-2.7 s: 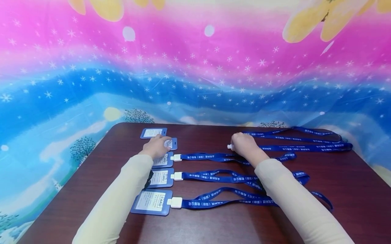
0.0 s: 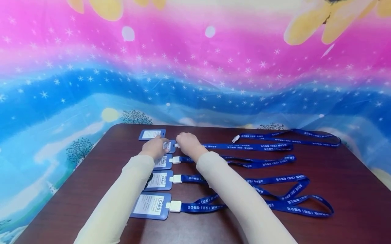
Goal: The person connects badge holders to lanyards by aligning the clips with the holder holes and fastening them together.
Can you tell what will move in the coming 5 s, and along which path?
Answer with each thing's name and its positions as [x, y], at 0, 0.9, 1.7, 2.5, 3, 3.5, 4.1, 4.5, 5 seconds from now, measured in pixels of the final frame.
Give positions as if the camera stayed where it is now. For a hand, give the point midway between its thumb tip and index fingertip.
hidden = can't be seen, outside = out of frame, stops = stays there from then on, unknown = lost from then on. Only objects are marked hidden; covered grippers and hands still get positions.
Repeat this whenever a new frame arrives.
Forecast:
blue lanyard with white clip: [289, 137] [289, 137] [289, 137] [289, 137] [289, 136] [285, 136] [280, 137] [275, 137] [269, 137]
left hand: [170, 146] [170, 146] [168, 143] [164, 142] [165, 142] [166, 143] [166, 143] [166, 143] [163, 137]
right hand: [180, 145] [179, 146] [188, 145] [221, 137] [239, 139] [233, 139] [228, 139] [224, 141] [217, 140]

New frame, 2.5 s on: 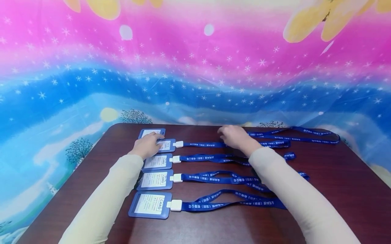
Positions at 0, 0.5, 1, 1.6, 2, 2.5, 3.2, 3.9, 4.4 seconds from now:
blue badge holder with white card: [152, 133] [152, 133] [152, 133] [152, 133] [152, 133] [152, 133] [156, 134] [170, 134] [170, 134]
blue lanyard with white clip: [288, 135] [289, 135] [285, 135] [280, 135] [275, 135] [269, 136] [269, 136] [269, 136] [260, 136]
left hand: [164, 141] [165, 142] [166, 142] [166, 142] [165, 142] [163, 136] [160, 132] [173, 133] [174, 133]
right hand: [221, 135] [239, 138] [233, 138] [228, 137] [224, 139] [216, 138] [216, 137] [216, 137] [208, 136]

